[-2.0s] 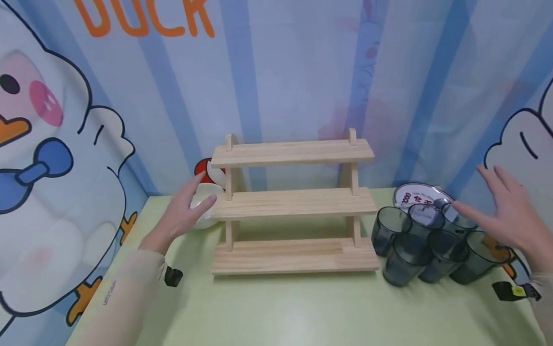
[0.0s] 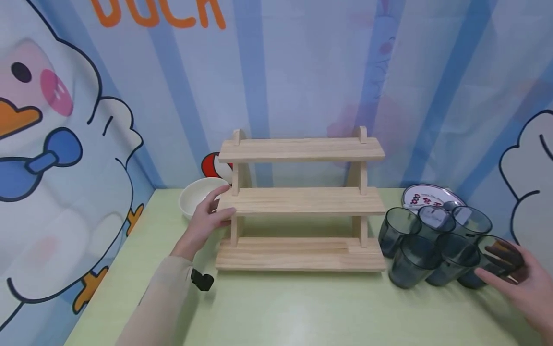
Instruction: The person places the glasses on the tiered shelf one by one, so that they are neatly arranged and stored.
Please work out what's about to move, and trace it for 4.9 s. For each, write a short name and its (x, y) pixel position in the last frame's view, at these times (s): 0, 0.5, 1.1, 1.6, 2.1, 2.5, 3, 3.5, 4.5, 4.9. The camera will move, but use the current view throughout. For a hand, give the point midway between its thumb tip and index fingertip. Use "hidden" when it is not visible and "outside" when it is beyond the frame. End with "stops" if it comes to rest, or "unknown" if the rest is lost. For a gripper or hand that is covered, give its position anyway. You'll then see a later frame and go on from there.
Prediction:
blue-gray translucent glass: (491, 262) (492, 263) hidden hidden (492, 200) (447, 173) (376, 157) (329, 137) (299, 127) (288, 126)

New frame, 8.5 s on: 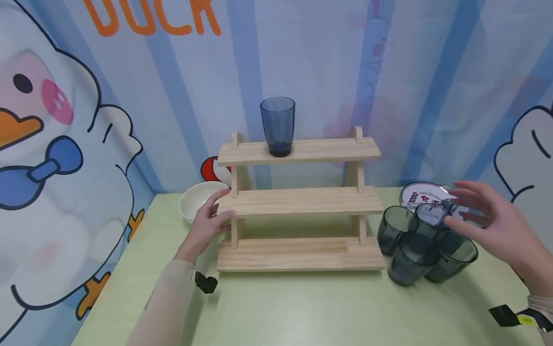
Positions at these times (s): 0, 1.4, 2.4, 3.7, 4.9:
blue-gray translucent glass with a small label: (451, 258) (451, 258) (445, 255) (472, 258) (429, 212)
right hand: (431, 196) (440, 238) (430, 243) (468, 244) (448, 202)

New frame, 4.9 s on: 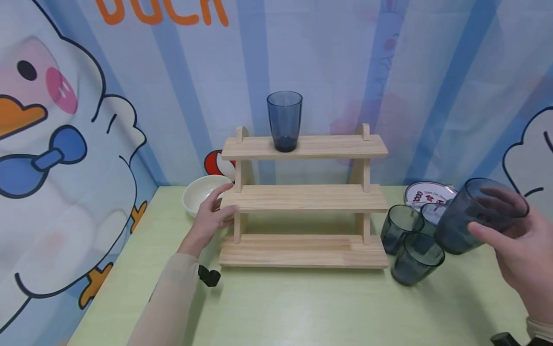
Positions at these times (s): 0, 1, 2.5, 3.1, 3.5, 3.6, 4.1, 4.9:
blue-gray translucent glass with a small label: (479, 215) (414, 172) (352, 130) (341, 126) (335, 123) (334, 122) (329, 119) (327, 120)
right hand: (456, 203) (400, 164) (342, 123) (331, 117) (330, 113) (329, 112) (325, 111) (323, 111)

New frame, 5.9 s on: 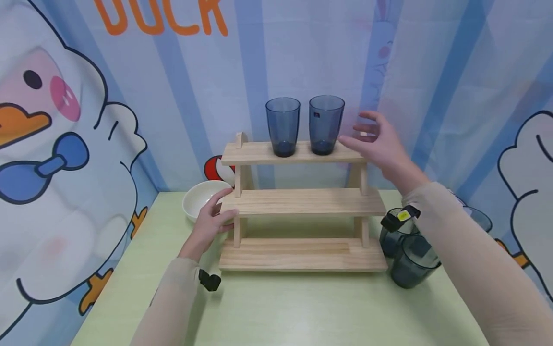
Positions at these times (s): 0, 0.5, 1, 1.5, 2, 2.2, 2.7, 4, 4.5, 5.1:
right hand: (344, 128) (372, 136) (392, 158) (409, 179) (415, 213) (416, 223) (413, 242) (403, 247) stops

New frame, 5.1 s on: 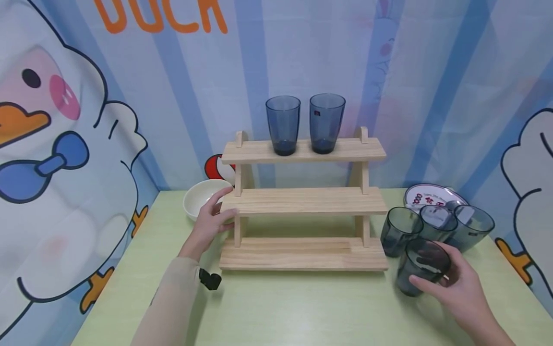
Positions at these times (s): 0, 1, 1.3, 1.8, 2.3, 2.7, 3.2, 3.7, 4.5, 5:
smoky gray translucent glass: (423, 267) (397, 234) (378, 223) (351, 204) (320, 190) (307, 187) (292, 183) (289, 182) (286, 180) (285, 180)
right hand: (406, 249) (386, 220) (367, 210) (343, 191) (313, 177) (300, 174) (286, 171) (284, 168) stops

